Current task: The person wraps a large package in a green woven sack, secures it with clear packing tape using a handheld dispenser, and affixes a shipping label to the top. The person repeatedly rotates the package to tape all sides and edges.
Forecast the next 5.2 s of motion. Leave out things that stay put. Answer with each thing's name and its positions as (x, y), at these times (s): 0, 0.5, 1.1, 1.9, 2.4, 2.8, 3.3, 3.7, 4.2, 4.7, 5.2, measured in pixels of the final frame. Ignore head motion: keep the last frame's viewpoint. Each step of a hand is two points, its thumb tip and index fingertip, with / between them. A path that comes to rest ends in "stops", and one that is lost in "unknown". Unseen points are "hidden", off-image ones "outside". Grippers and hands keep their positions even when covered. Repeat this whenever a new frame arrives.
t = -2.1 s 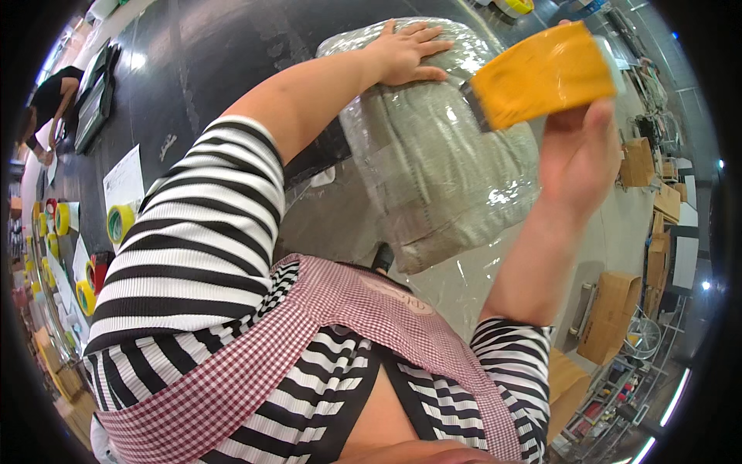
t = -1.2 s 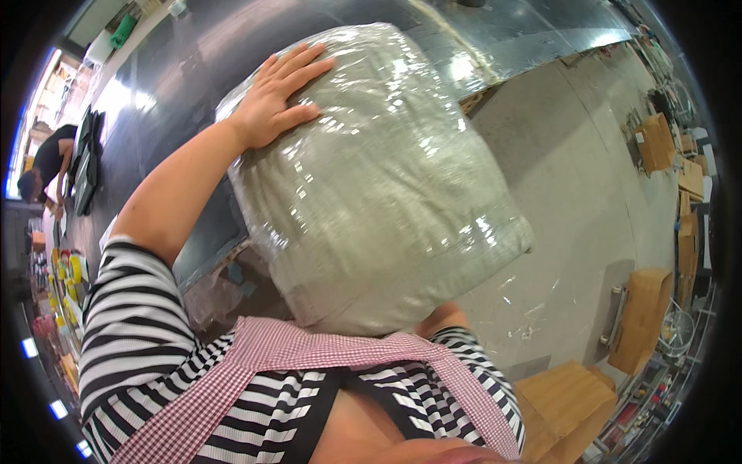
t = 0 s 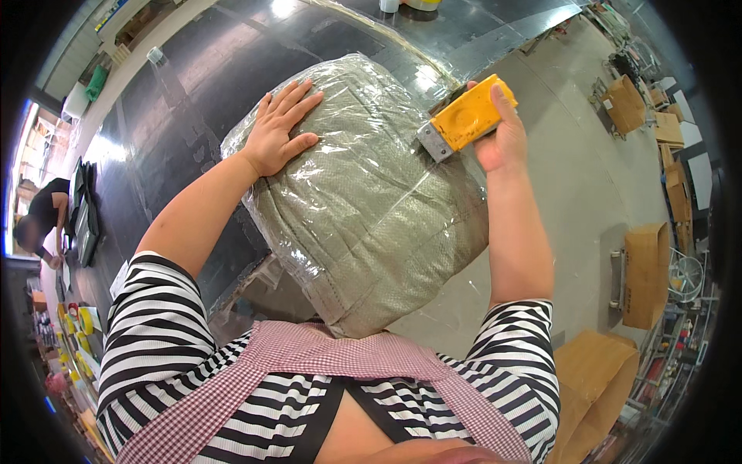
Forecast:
taped green woven sack package: (359, 191) (358, 180) (362, 178) (353, 176) stops
orange tape dispenser with clear tape: (467, 117) (451, 115) (421, 95) (400, 74) (387, 89) (381, 88) (386, 88) (388, 92) (386, 94) (385, 92) (380, 91)
left hand: (320, 135)/(321, 93) (347, 107)/(326, 91) (358, 107)/(360, 89) (362, 54)/(376, 83) (369, 67)/(369, 74) (362, 70)/(369, 71) (352, 73)/(364, 74) (350, 73)/(367, 77) (353, 75)/(365, 77) (356, 77)/(356, 71) (357, 79)/(355, 66)
right hand: (502, 83)/(484, 80) (481, 85)/(466, 84) (450, 62)/(423, 60) (365, 75)/(383, 82) (411, 61)/(419, 58) (400, 57)/(421, 52) (407, 53)/(412, 57) (406, 55)/(414, 54) (404, 57)/(413, 56) (403, 52)/(401, 52) (390, 59)/(416, 33)

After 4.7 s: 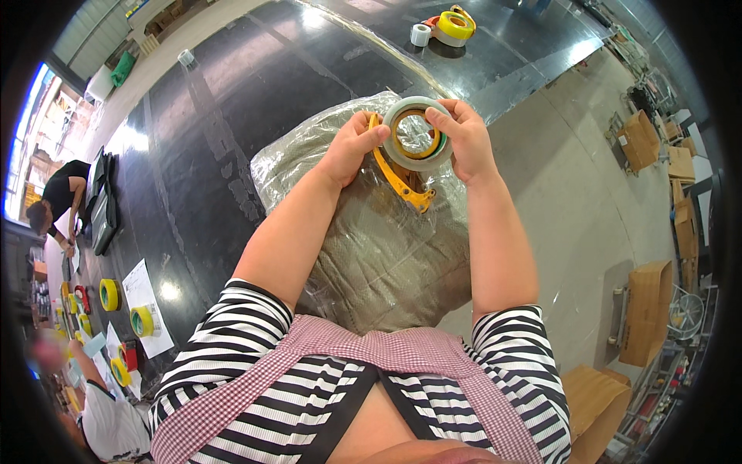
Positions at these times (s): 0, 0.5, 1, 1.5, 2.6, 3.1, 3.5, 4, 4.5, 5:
taped green woven sack package: (373, 211) (373, 211) (374, 215) (388, 217) (391, 227) (386, 203) (384, 219) (378, 230) (392, 217) (384, 229)
orange tape dispenser with clear tape: (410, 144) (406, 144) (486, 134) (501, 173) (312, 290) (326, 298) (549, 165) (464, 237) (305, 342) (534, 188)
left hand: (386, 128)/(385, 118) (386, 129)/(385, 112) (382, 120)/(392, 108) (402, 143)/(404, 125) (397, 176)/(411, 138) (399, 173)/(408, 136) (389, 177)/(402, 142) (381, 173)/(393, 140) (397, 168)/(405, 134) (385, 173)/(396, 140)
right hand: (431, 108)/(429, 105) (419, 116)/(445, 91) (482, 119)/(477, 115) (516, 165)/(504, 160) (308, 309)/(316, 289) (336, 317)/(349, 278) (585, 168)/(574, 151) (411, 263)/(407, 255) (295, 373)/(311, 325) (550, 192)/(543, 183)

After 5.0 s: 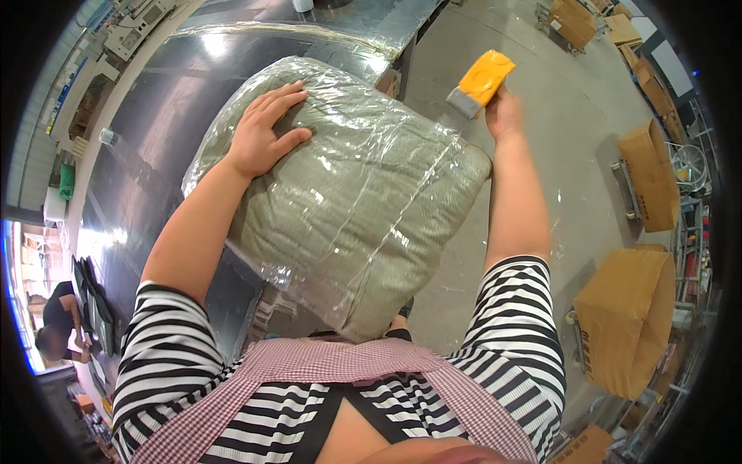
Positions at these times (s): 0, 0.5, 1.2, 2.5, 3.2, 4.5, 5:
taped green woven sack package: (342, 191) (345, 192) (342, 189) (352, 167) (344, 172) (342, 162) (347, 189)
orange tape dispenser with clear tape: (482, 82) (329, 314) (511, 84) (387, 415) (523, 70) (601, 174) (489, 72)
left hand: (308, 130)/(305, 92) (311, 121)/(307, 85) (309, 126)/(307, 89) (320, 104)/(298, 77) (314, 114)/(296, 83) (322, 107)/(300, 78) (305, 121)/(290, 88)
right hand: (502, 79)/(489, 74) (333, 326)/(329, 305) (536, 77)/(519, 69) (399, 447)/(388, 396) (560, 39)/(517, 25) (687, 177)/(617, 95) (524, 49)/(483, 46)

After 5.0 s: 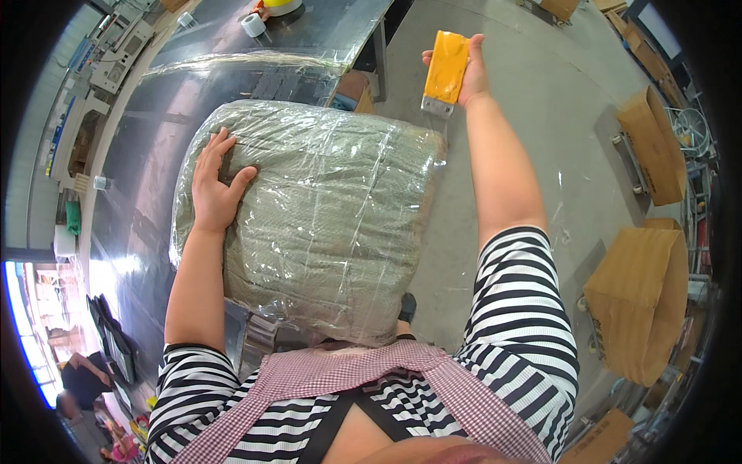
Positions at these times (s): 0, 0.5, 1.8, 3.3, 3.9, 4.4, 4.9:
taped green woven sack package: (313, 220) (308, 217) (213, 201) (229, 223) (216, 203) (202, 194) (203, 196)
orange tape dispenser with clear tape: (445, 71) (443, 149) (298, 64) (285, 79) (285, 79) (285, 79) (301, 82)
left hand: (252, 169)/(233, 139) (251, 169)/(232, 140) (328, 249)/(326, 203) (273, 337)/(279, 321) (257, 290)/(218, 301) (247, 280)/(211, 287) (247, 281)/(209, 287)
right hand: (481, 36)/(436, 41) (433, 115)/(423, 128) (313, 76)/(306, 79) (367, 129)/(362, 144) (292, 140)/(295, 141) (291, 108)/(297, 109) (302, 80)/(314, 74)

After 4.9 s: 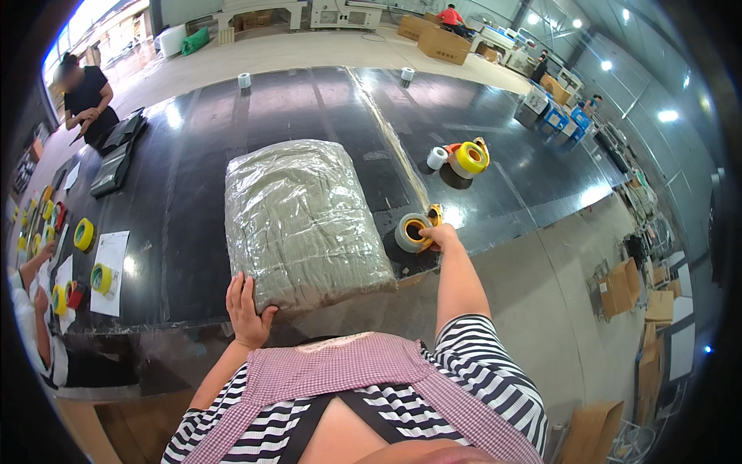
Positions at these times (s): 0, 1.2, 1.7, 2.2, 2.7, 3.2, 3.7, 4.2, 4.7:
orange tape dispenser with clear tape: (419, 231) (411, 332) (465, 274) (433, 258) (418, 249) (416, 236) (399, 219) (446, 234) (483, 292)
left hand: (276, 307)/(249, 279) (368, 322)/(370, 319) (194, 329)/(195, 328) (218, 273)/(216, 269) (379, 302)/(380, 285) (397, 287)/(386, 258) (393, 285)/(395, 257) (392, 288)/(378, 259) (427, 257)/(421, 250)
right hand: (420, 230)/(429, 233) (426, 333)/(409, 332) (477, 284)/(457, 280) (447, 266)/(426, 259) (421, 264)/(400, 256) (404, 253)/(397, 245) (393, 246)/(392, 237) (448, 244)/(444, 228) (480, 303)/(487, 289)

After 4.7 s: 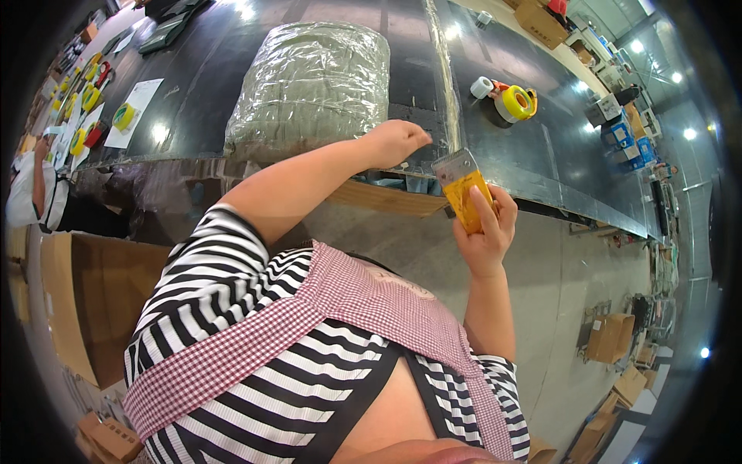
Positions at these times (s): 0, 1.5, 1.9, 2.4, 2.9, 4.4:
orange tape dispenser with clear tape: (467, 191) (449, 189) (426, 153) (430, 133) (459, 157) (438, 179)
left hand: (424, 144)/(423, 142) (202, 150)/(204, 145) (223, 125)/(217, 117) (378, 190)/(389, 165) (405, 163)/(397, 145) (211, 151)/(210, 152)
right hand: (463, 213)/(472, 188) (457, 207)/(439, 190) (432, 171)/(411, 153) (438, 149)/(431, 125) (461, 179)/(461, 152) (441, 199)/(413, 184)

